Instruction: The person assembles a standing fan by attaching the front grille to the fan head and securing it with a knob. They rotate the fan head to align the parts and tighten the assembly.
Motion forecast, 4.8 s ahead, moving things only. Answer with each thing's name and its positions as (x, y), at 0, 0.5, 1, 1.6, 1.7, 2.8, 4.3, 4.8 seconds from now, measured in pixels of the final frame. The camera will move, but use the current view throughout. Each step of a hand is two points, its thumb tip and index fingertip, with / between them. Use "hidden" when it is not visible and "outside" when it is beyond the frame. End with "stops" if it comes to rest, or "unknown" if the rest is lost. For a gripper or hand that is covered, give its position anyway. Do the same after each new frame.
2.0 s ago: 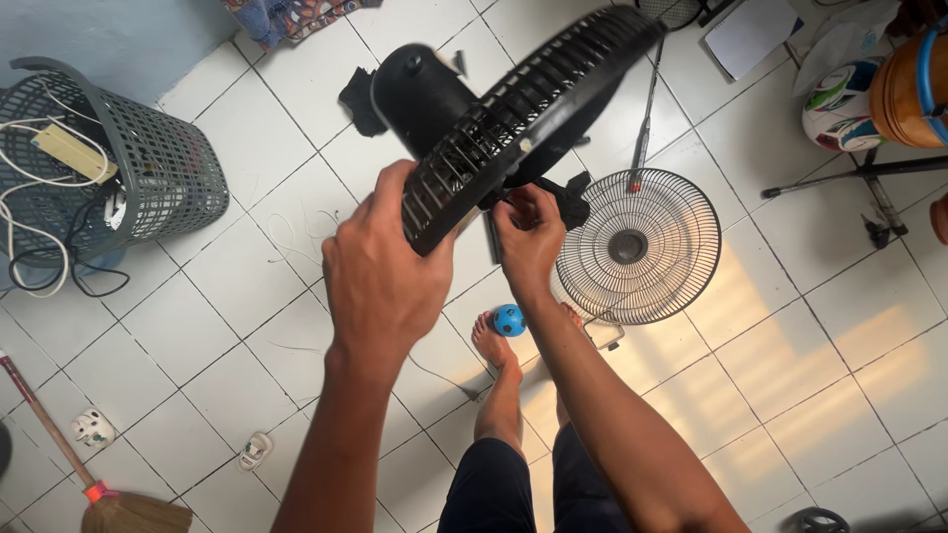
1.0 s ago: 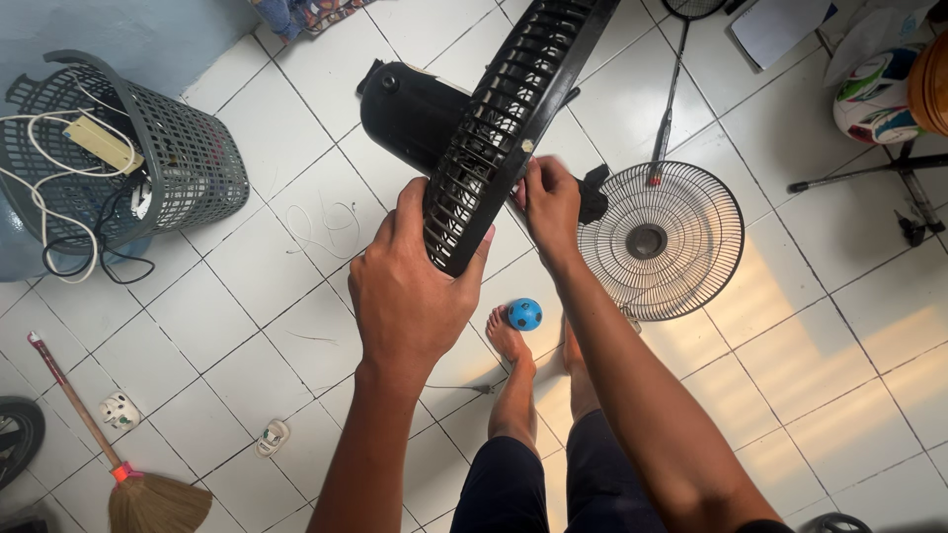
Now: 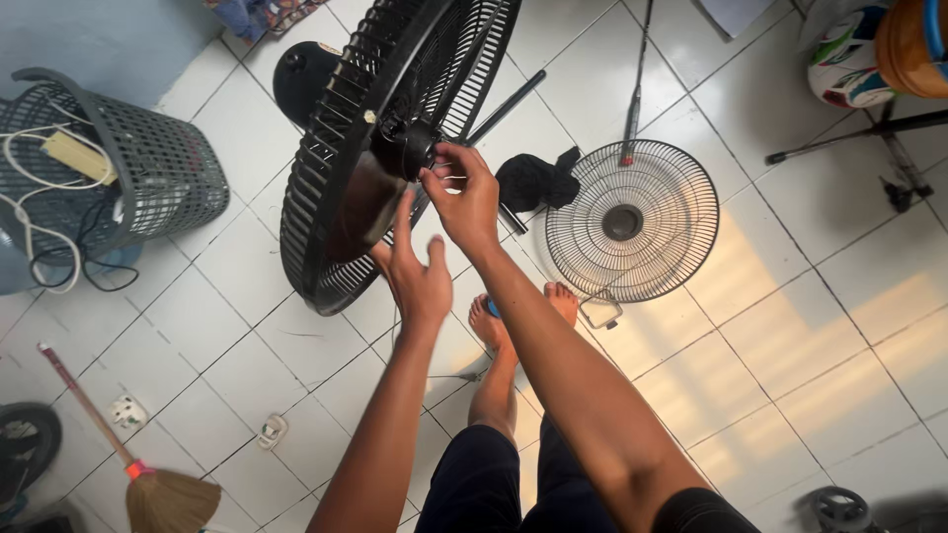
black standing fan head with rear grille: (388, 133) (387, 130) (383, 127) (380, 130) (377, 130) (382, 138) (361, 140) (364, 142)
glossy dark fan blade: (394, 155) (392, 165) (380, 167) (386, 165) (386, 164) (401, 166) (406, 142) (407, 141)
left hand: (439, 246)/(408, 200) (447, 225)/(413, 190) (433, 232)/(405, 195) (451, 249)/(446, 228) (440, 251)/(432, 225) (444, 240)/(405, 195) (424, 173)/(396, 157) (426, 171)/(401, 159)
right hand: (425, 172)/(436, 147) (430, 163)/(439, 176) (426, 172)/(436, 147) (433, 157)/(430, 175) (431, 156)/(428, 172) (442, 159)/(426, 192) (422, 175)/(433, 150) (436, 163)/(446, 149)

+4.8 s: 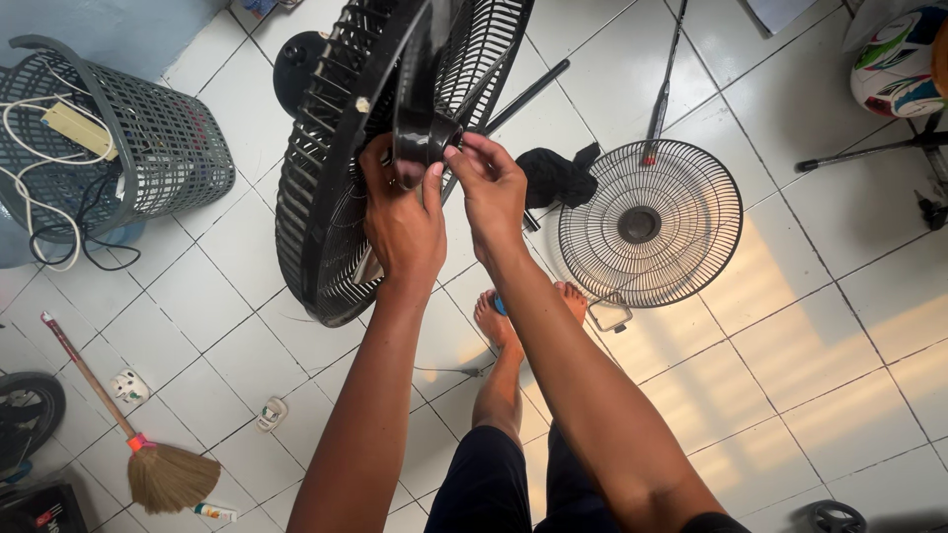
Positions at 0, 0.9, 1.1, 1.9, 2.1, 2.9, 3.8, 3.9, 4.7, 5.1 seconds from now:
black standing fan head with rear grille: (378, 130) (378, 124) (379, 125) (389, 130) (386, 127) (396, 124) stops
glossy dark fan blade: (419, 136) (410, 134) (413, 133) (440, 141) stops
left hand: (440, 163)/(415, 150) (437, 165)/(412, 145) (438, 167)/(410, 143) (439, 171)/(393, 121) (461, 228)/(435, 188) (483, 264)/(462, 232) (424, 229)/(431, 226) (418, 222)/(424, 220) (374, 229)/(401, 220) (375, 245)/(369, 238)
right hand: (452, 155)/(463, 140) (443, 165)/(454, 138) (454, 149)/(463, 138) (466, 162)/(463, 146) (460, 163)/(457, 142) (469, 162)/(463, 148) (474, 155)/(469, 145) (465, 149)/(457, 148) (458, 148)/(447, 162) (462, 152)/(453, 149)

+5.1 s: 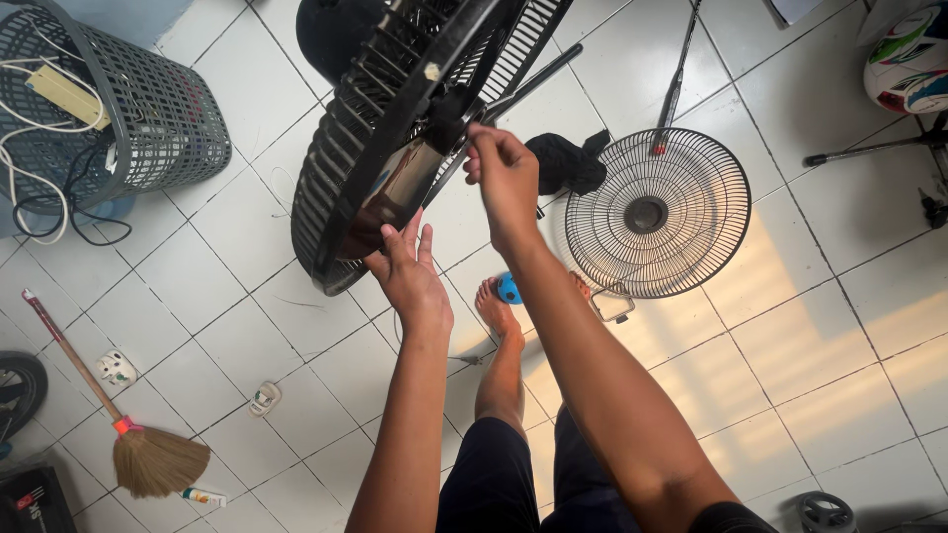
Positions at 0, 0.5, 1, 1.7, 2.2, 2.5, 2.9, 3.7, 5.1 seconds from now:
black standing fan head with rear grille: (412, 101) (415, 99) (411, 101) (420, 97) (415, 91) (418, 86) (414, 95) (435, 92) (480, 82)
glossy dark fan blade: (446, 121) (449, 120) (449, 116) (456, 110) (458, 100) (459, 98) (456, 106) (471, 110) (475, 125)
small black blade knob: (472, 132) (475, 130) (474, 128) (482, 124) (489, 115) (499, 112) (489, 120) (500, 112) (497, 139)
left hand: (383, 229)/(376, 222) (385, 231)/(388, 226) (391, 217)/(392, 207) (463, 156)/(449, 143) (465, 150)/(459, 145) (465, 150)/(451, 139) (461, 145)/(452, 142) (471, 147)/(456, 146) (470, 170)/(447, 127)
right hand: (475, 133)/(465, 130) (475, 128)/(464, 143) (469, 128)/(459, 131) (482, 127)/(473, 128) (483, 118)/(468, 136) (477, 135)/(489, 106) (478, 129)/(477, 119) (484, 130)/(496, 104) (511, 117)/(510, 120)

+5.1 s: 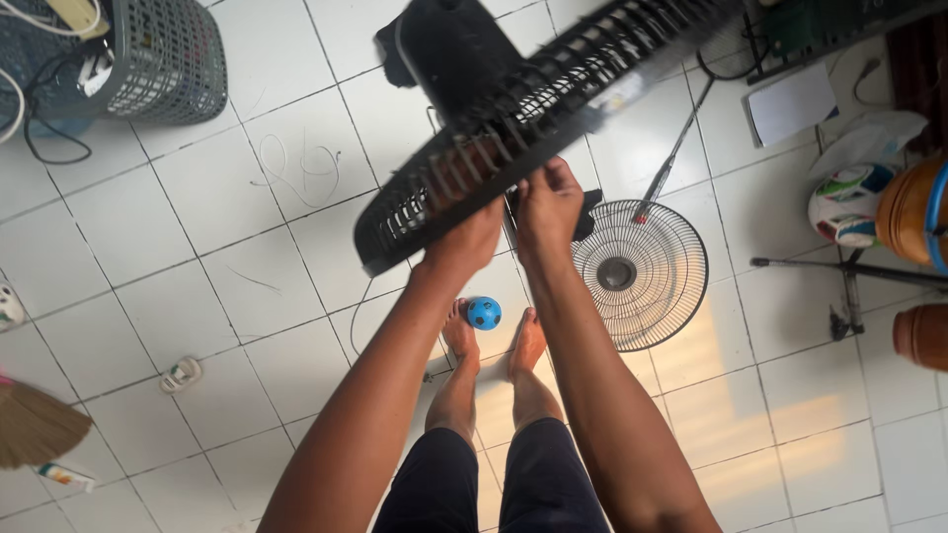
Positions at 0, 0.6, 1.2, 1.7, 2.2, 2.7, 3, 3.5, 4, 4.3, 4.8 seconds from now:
black standing fan head with rear grille: (518, 118) (482, 111) (466, 114) (460, 120) (443, 117) (416, 133) (358, 149) (346, 123) (469, 109) stops
round black wire front grille: (625, 274) (625, 274) (625, 274) (625, 274) (625, 274) (625, 274) (625, 274) (657, 256) (659, 306) (603, 301) (542, 210)
glossy dark fan blade: (511, 155) (503, 144) (500, 143) (502, 142) (490, 141) (495, 150) (475, 133) (445, 87) (506, 144) (506, 144) hidden
small black blade knob: (535, 173) (528, 162) (529, 160) (540, 157) (540, 160) (559, 142) (559, 142) (559, 142) (559, 142) hidden hidden
left hand: (496, 195)/(485, 151) (495, 174)/(483, 162) (490, 173)/(481, 169) (494, 173)/(482, 163) (485, 181)/(466, 170) (515, 196)/(500, 179) (516, 191)/(508, 197) (448, 193)/(425, 176) (520, 251)/(500, 208) (546, 324)/(548, 250) (431, 263)/(433, 242)
right hand: (535, 156)/(532, 158) (518, 150)/(504, 157) (510, 155)/(508, 150) (518, 149)/(516, 144) (511, 155)/(515, 151) (549, 218)/(553, 206) (545, 312)/(551, 301) (572, 305)/(575, 291) (704, 321)/(701, 305) (739, 320)/(730, 328) (623, 179)/(677, 115)

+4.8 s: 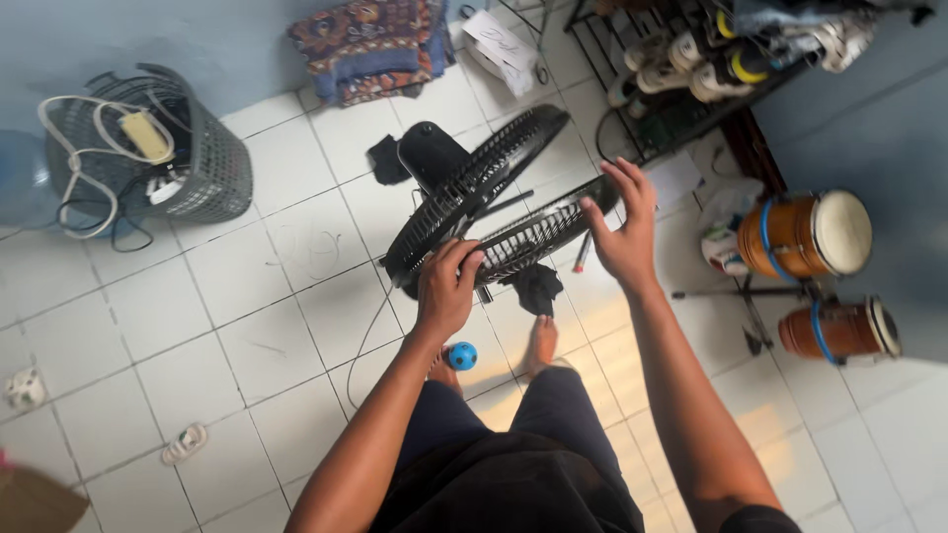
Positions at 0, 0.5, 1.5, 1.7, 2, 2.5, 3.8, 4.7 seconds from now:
round black wire front grille: (536, 237) (505, 211) (510, 234) stops
left hand: (479, 253)/(478, 244) (455, 240)/(450, 238) (516, 271)/(486, 272) (519, 277)/(491, 278) (518, 280)/(490, 282) (517, 280)/(490, 283) (519, 280)/(492, 283) (514, 267)/(486, 262)
right hand: (583, 202)/(605, 169) (566, 211)/(559, 221) (583, 207)/(523, 216) (586, 216)/(528, 228) (591, 216)/(531, 230) (589, 220)/(535, 234) stops

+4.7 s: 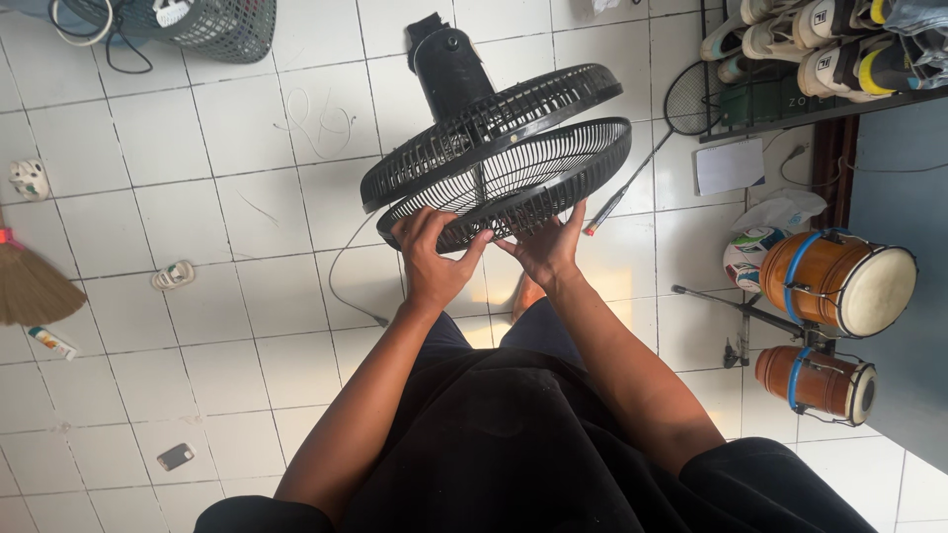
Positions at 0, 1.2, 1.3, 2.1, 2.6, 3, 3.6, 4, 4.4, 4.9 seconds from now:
black standing fan head with rear grille: (480, 127) (499, 101) (502, 96) (497, 125) (497, 142) (501, 141) (495, 141) stops
round black wire front grille: (508, 187) (523, 141) (524, 137) (512, 174) (523, 234) (525, 217) (536, 265) (534, 234) (525, 232) (522, 230)
left hand: (489, 234)/(460, 220) (452, 193)/(467, 124) (445, 192)/(470, 122) (425, 206)/(468, 144) (419, 197)/(469, 145) stops
right hand: (587, 194)/(527, 195) (541, 151)/(530, 153) (515, 150)/(528, 153) (535, 151)/(518, 160) (582, 261)/(568, 271) (569, 235)/(551, 245) (618, 297)/(604, 306) (601, 268)/(587, 273) (595, 253)/(581, 263) (585, 254)/(572, 261)

